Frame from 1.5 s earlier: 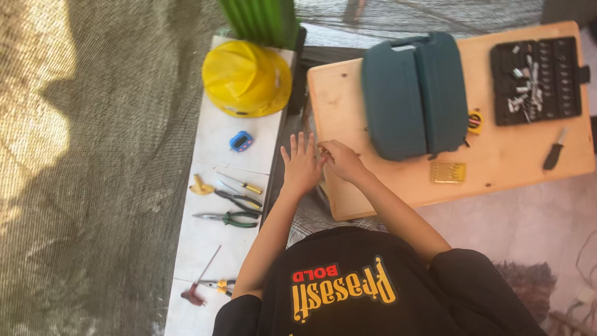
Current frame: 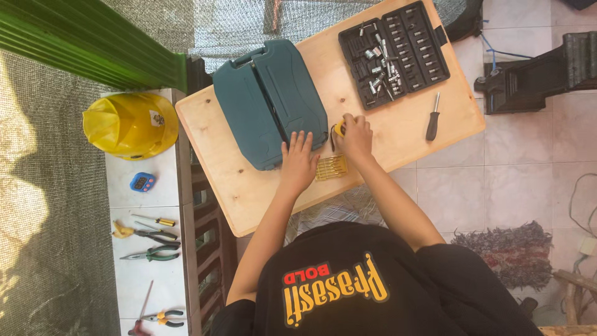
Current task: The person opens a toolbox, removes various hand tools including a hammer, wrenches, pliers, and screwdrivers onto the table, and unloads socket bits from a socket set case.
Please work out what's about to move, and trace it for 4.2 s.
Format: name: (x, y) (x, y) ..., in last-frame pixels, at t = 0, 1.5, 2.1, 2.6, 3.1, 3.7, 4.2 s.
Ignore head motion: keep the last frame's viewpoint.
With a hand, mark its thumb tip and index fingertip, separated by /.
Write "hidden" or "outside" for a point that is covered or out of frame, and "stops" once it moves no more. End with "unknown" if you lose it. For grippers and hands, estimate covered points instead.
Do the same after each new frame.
teal plastic toolbox: (271, 103) (271, 103) (271, 103) (271, 103) (271, 103) (252, 93) (251, 85)
yellow tape measure: (340, 128) (355, 151) (303, 165) stops
yellow precision screwdriver set: (331, 168) (323, 166) (287, 170) (287, 170) (276, 168) (281, 173) (285, 177)
black-handled socket screwdriver: (434, 119) (434, 119) (440, 94) (344, 153) (314, 167) (325, 168) (325, 168)
left hand: (317, 156)/(309, 133) (356, 154)/(347, 138) (394, 143)/(387, 124) (323, 160)/(317, 150) (289, 181)/(270, 174) (281, 155)/(257, 145) (277, 139)/(263, 109)
right hand: (339, 135)/(345, 117) (361, 145)/(367, 133) (432, 107)/(432, 103) (360, 152)/(352, 153) (328, 170)/(317, 170) (305, 131)/(314, 103) (277, 139)/(294, 98)

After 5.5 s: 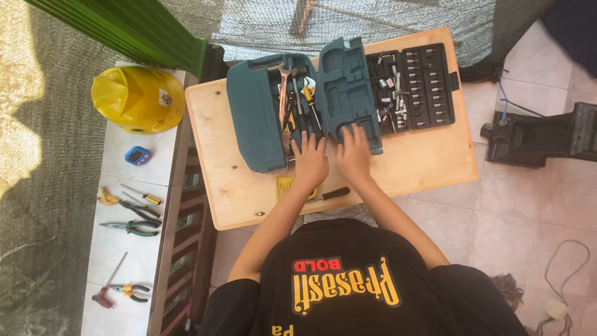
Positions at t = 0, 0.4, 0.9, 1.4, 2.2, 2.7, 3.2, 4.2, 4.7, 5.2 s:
teal plastic toolbox: (285, 112) (272, 121) (239, 137) (243, 128) (241, 130) (238, 130) (248, 125) (256, 112) stops
black socket set case: (410, 89) (410, 89) (410, 89) (410, 89) (410, 89) (410, 89) (410, 89) (393, 101) (389, 93) (392, 90)
small brown cloth: hidden hidden (267, 153) (249, 159) stops
left hand: (324, 158)/(322, 138) (291, 166)/(283, 148) (235, 177)/(216, 163) (250, 178)/(245, 171) (240, 185)/(241, 176) (237, 187)/(237, 178) (241, 185)/(239, 175) (376, 155)/(373, 139) (372, 139)/(376, 126) (375, 135)/(379, 121)
right hand: (341, 147)/(346, 129) (295, 164)/(292, 151) (254, 174)/(253, 161) (277, 163)/(280, 150) (285, 179)/(285, 170) (280, 178)/(282, 171) (283, 178)/(285, 170) (407, 144)/(412, 136) (416, 132)/(421, 123) (418, 128)/(425, 119)

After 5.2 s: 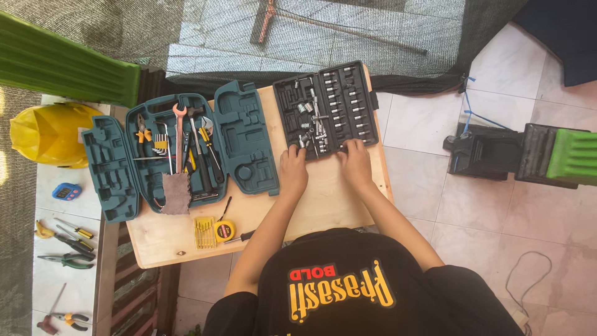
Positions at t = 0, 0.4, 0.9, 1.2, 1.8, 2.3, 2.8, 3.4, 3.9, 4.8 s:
left hand: (300, 162)/(303, 149) (300, 162)/(304, 156) (303, 161)/(304, 157) (285, 157)/(274, 145) (238, 179)/(223, 164) (234, 175)/(226, 161) (234, 177)/(226, 163) (232, 179)/(223, 162) (229, 178)/(221, 164) (188, 204)/(168, 195)
right hand: (340, 153)/(345, 144) (339, 154)/(346, 144) (340, 152)/(346, 144) (318, 147)/(321, 141) (261, 166)/(254, 153) (262, 162)/(257, 155) (260, 159)/(256, 154) (257, 162)/(253, 156) (256, 163)/(252, 156) (210, 185)/(207, 179)

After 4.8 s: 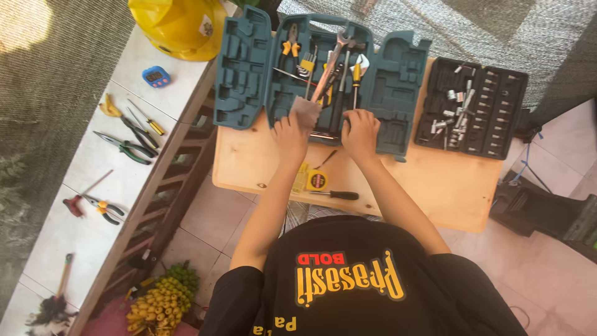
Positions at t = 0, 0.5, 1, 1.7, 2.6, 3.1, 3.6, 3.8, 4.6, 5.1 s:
small brown cloth: (306, 114) (310, 109) (295, 101) (260, 110) stops
large combination wrench: (327, 71) (327, 71) (327, 71) (327, 71) (327, 71) (327, 71) (331, 67) (332, 72) (337, 146) (337, 146)
long thin L-shaped metal rod: (311, 75) (311, 75) (311, 75) (295, 69) (315, 139) (325, 151) (314, 147) stops
small dark wrench: hidden hidden hidden hidden hidden hidden hidden hidden (331, 129) (324, 143)
left hand: (305, 131)/(293, 112) (303, 111)/(302, 86) (290, 105)/(287, 99) (259, 123)/(253, 102) (288, 106)/(291, 92) (310, 115)/(311, 97) (321, 97)/(318, 96) (324, 105)/(325, 108) (308, 127)/(307, 125) (299, 123)/(297, 117)
right hand: (346, 122)/(346, 115) (327, 114)/(328, 108) (339, 116)/(338, 112) (288, 96)/(297, 92) (336, 153)/(334, 146) (360, 161)/(354, 158) (342, 150)/(344, 147) (336, 129)/(337, 124) (341, 139)/(340, 134) (335, 148)/(336, 146)

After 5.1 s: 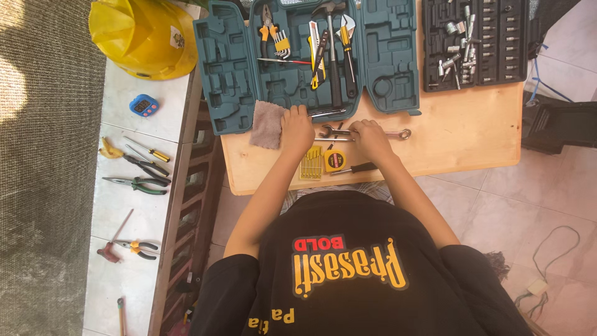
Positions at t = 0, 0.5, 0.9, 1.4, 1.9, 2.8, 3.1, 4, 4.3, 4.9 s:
shiny metal socket bar: (326, 113) (327, 111) (334, 127) (346, 138) (349, 139) (349, 139) (349, 139) hidden hidden hidden
slim black utility knife: (320, 53) (320, 53) (320, 53) (320, 53) (320, 53) (349, 95) (365, 127) (348, 140) stops
yellow utility knife: (314, 55) (314, 55) (314, 55) (314, 55) (314, 55) (314, 55) (314, 55) (289, 62) (314, 70) (349, 144)
left hand: (309, 119)/(305, 114) (314, 114)/(310, 112) (317, 112)/(317, 106) (328, 121)/(328, 113) (328, 130)/(330, 118) (332, 127)/(329, 119) (333, 127)/(334, 121) (300, 143)/(302, 138) (305, 127)/(305, 123) (327, 125)/(328, 120)
right hand: (352, 134)/(352, 131) (345, 119)/(344, 112) (352, 124)/(347, 120) (366, 131)/(364, 127) (341, 95)/(338, 91) (361, 104)/(361, 96) (382, 135)/(378, 127) (293, 98)/(299, 66) (320, 91)/(320, 83) (357, 150)/(356, 134)

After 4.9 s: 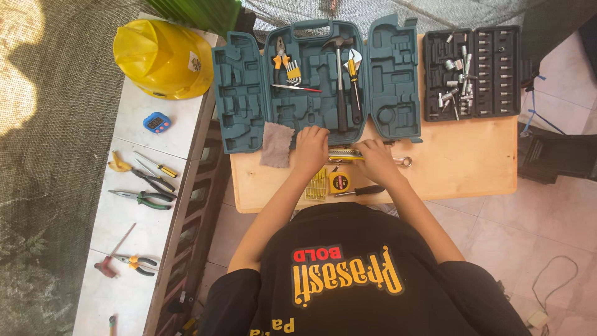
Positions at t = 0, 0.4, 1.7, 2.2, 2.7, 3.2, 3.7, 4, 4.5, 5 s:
yellow utility knife: (347, 155) (335, 148) stops
thin red-handled file: (297, 88) (278, 101) (313, 105) (377, 150) (400, 149) (406, 142) stops
hex key set in yellow holder: (293, 73) (293, 73) (309, 122) (376, 159) (397, 150) (389, 145) stops
orange and black combination pliers: (281, 61) (281, 61) (281, 61) (281, 61) (281, 61) (281, 61) (281, 61) (269, 55) (366, 130) (417, 138)
left hand: (326, 137)/(327, 132) (291, 148)/(291, 144) (300, 144)/(301, 139) (363, 143)/(365, 139) (371, 147)/(372, 142) (326, 137)/(326, 132) (284, 125)/(285, 120) (294, 124)/(295, 118) (331, 118)/(331, 110) (368, 141)/(370, 133)
right hand: (355, 162)/(354, 147) (297, 112)/(294, 103) (320, 118)/(320, 121) (377, 156)/(377, 158) (397, 149)/(394, 148) (343, 111)/(342, 108) (289, 91)/(281, 84) (278, 62)/(277, 55) (373, 129)/(371, 128) (398, 143)/(401, 142)

